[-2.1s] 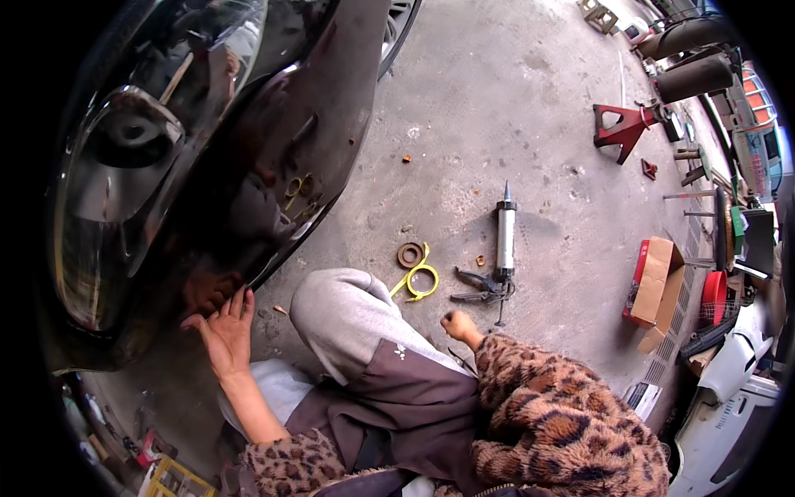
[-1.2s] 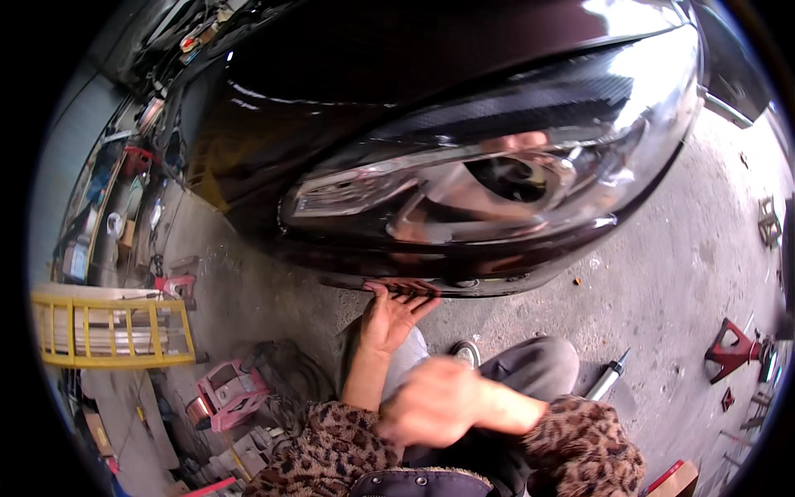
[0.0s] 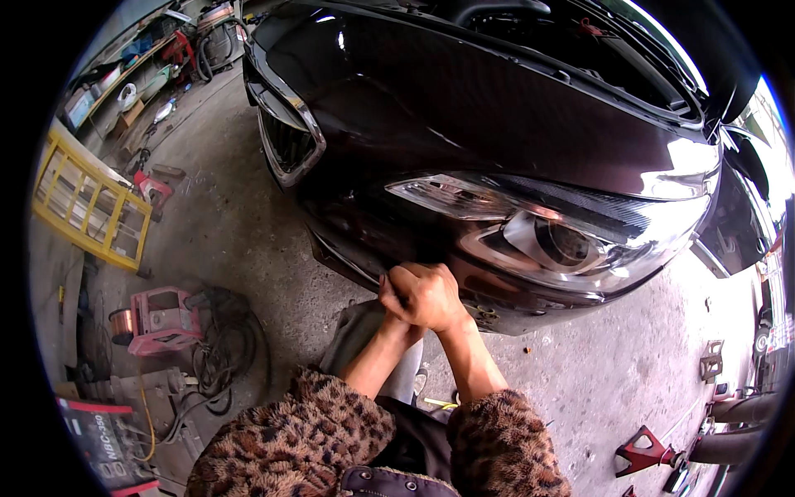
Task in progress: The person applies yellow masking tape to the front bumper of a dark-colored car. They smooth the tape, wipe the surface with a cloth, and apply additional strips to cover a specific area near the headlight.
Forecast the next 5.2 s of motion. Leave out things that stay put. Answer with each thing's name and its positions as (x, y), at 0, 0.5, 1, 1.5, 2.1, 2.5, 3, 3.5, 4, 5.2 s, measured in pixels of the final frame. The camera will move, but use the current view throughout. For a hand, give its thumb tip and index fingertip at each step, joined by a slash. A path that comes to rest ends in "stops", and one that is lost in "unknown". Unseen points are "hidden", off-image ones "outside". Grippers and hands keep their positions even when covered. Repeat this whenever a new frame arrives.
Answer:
left hand: (409, 268)/(424, 280) (408, 269)/(430, 292) (399, 266)/(430, 293) (399, 265)/(432, 290) (392, 263)/(427, 286) (388, 256)/(427, 280) (384, 248)/(424, 266) stops
right hand: (384, 281)/(403, 289) (443, 349)/(438, 346) (437, 411)/(439, 411) (436, 412)/(438, 411) (433, 412)/(434, 410) (432, 409)/(433, 408) (428, 408)/(429, 404) (427, 407)/(428, 404) (428, 407)/(429, 406) (463, 361)/(463, 363)

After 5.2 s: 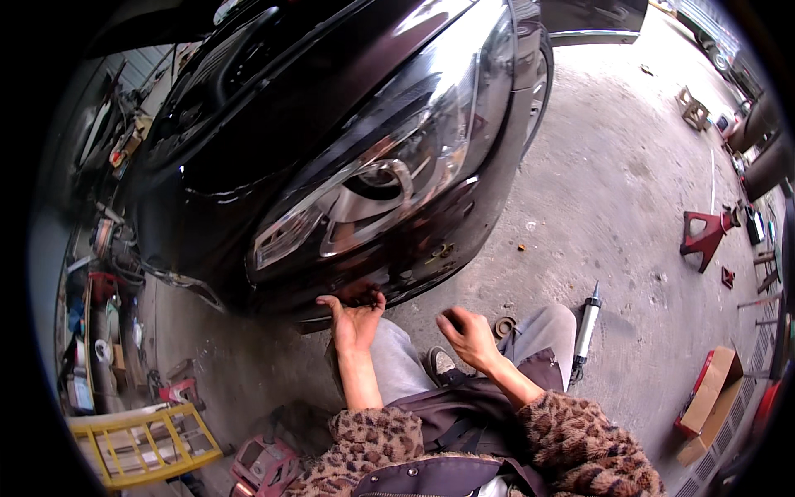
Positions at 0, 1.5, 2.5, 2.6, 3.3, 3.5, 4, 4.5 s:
yellow masking tape roll: (507, 348) (507, 348) (507, 348) (507, 348) (507, 348) (513, 346) (512, 336) (497, 333)
left hand: (314, 293)/(356, 279) (302, 304)/(320, 294) (288, 319)/(304, 310) (289, 321)/(301, 312) (344, 312)/(320, 289) (348, 314)/(326, 291) (350, 311)/(330, 292) (347, 299)/(331, 287)
right hand: (438, 319)/(445, 319) (367, 275)/(396, 284) (473, 367)/(480, 367) (473, 366)/(480, 367) (493, 361)/(499, 356) (496, 359)/(502, 356) (509, 325)/(514, 326) (501, 322)/(508, 313)

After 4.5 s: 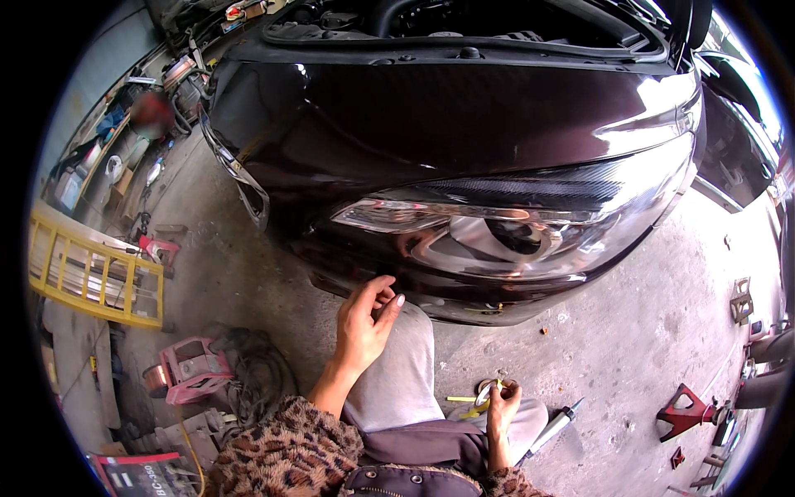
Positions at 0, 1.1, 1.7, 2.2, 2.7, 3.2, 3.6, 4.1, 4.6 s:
yellow masking tape roll: (488, 396) (505, 385) (483, 398) (445, 420) (373, 312) (385, 297) (385, 307) (392, 328) (389, 324)
left hand: (400, 301)/(392, 281) (480, 406)/(482, 402) (468, 408)/(464, 402) (419, 356)/(408, 349) (413, 46)/(393, 43) (422, 58)/(401, 43) (423, 86)/(420, 65) (405, 168)/(421, 112) (400, 187)/(415, 133)
right hand: (494, 386)/(504, 383) (532, 394)/(539, 374) (498, 393)/(504, 382) (434, 398)/(439, 370) (374, 286)/(388, 252) (383, 282)/(406, 249) (384, 289)/(409, 255) (389, 310)/(406, 282) (388, 312)/(402, 287)

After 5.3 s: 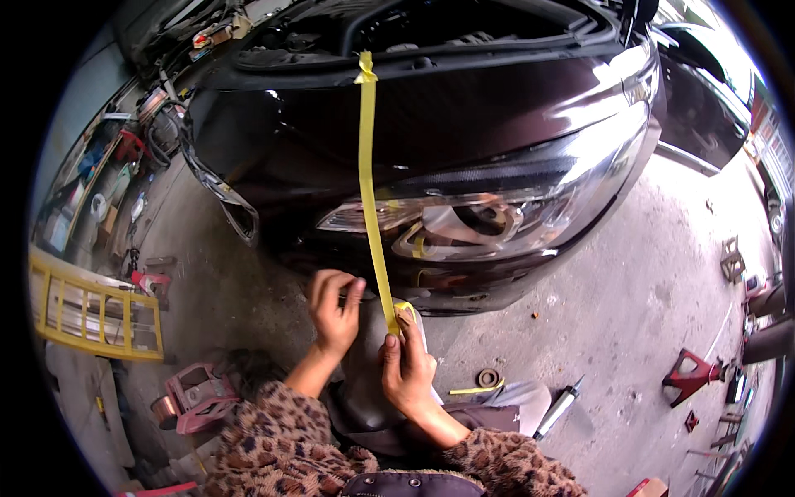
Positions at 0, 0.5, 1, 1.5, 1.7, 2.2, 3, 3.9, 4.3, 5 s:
yellow masking tape roll: (405, 327) (411, 338) (410, 312) (406, 310) (409, 316) (417, 334) (433, 332) (420, 322) (424, 327) (411, 342)
left hand: (369, 283)/(363, 276) (383, 278)/(374, 285) (389, 269)/(369, 293) (397, 287)/(389, 295) (394, 293)/(393, 299) (391, 296)/(394, 301) (394, 298)/(399, 299) (402, 289)/(400, 298) stops
right hand: (390, 337)/(400, 311) (401, 345)/(409, 323) (406, 303)/(405, 305) (410, 296)/(409, 304) (410, 302)/(409, 307) (411, 330)/(413, 328) (426, 329)/(427, 325) (416, 316)/(415, 311) (423, 319)/(421, 316) (413, 338)/(414, 336)

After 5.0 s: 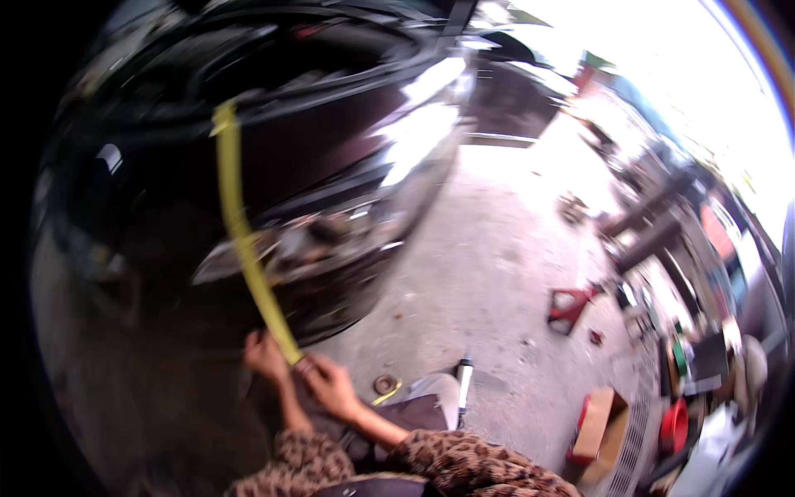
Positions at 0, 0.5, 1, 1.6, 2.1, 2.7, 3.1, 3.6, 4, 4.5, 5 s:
yellow masking tape roll: (302, 369) (372, 376) outside (514, 430) (479, 472) (455, 465) stops
small stool with round black seat: hidden hidden hidden hidden hidden hidden hidden hidden outside (417, 496) (415, 396)
left hand: (266, 326)/(269, 334) (267, 321)/(268, 331) (282, 317)/(282, 328) (270, 320)/(270, 332) (253, 316)/(257, 332) (247, 325)/(251, 334) (255, 328)/(260, 335) (256, 337)/(260, 342) (246, 325)/(254, 346) (255, 321)/(265, 343) (261, 321)/(271, 341)
right hand: (303, 364)/(302, 363) (367, 369)/(366, 338) unknown

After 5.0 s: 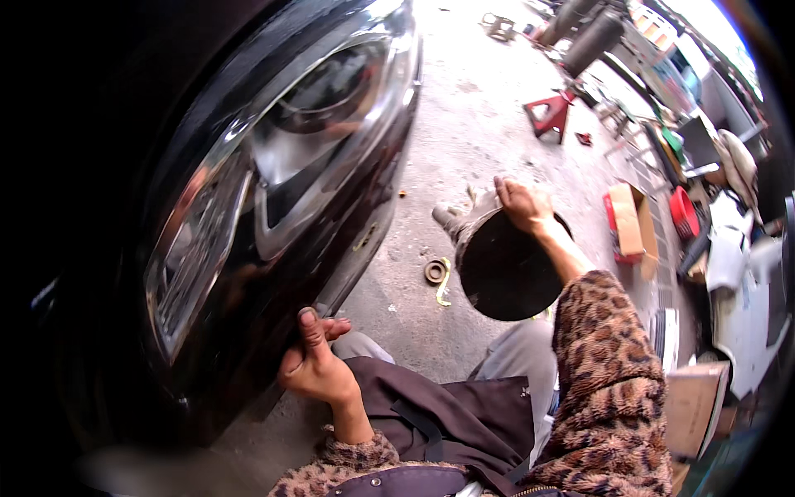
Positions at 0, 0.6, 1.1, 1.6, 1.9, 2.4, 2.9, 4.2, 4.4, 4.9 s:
small stool with round black seat: (513, 263) (397, 331) (390, 334) (390, 334) (397, 329) (410, 331) (405, 332) (363, 328) stops
left hand: (300, 308)/(327, 322) (281, 329)/(311, 341) (271, 336)/(301, 346) (253, 349)/(283, 355) (251, 342)/(277, 352) (263, 332)/(286, 337) (272, 328)/(299, 338) (274, 331)/(294, 333) (268, 330)/(294, 338) (268, 335)/(286, 333)
right hand: (498, 181)/(508, 194) (385, 256)/(392, 272) (371, 233)/(350, 246) (361, 240)/(355, 248) (399, 293)/(397, 275) (414, 279)/(411, 285) (390, 274)/(399, 275) (387, 334)/(383, 310) (386, 335)/(383, 310) (399, 340)/(391, 316)

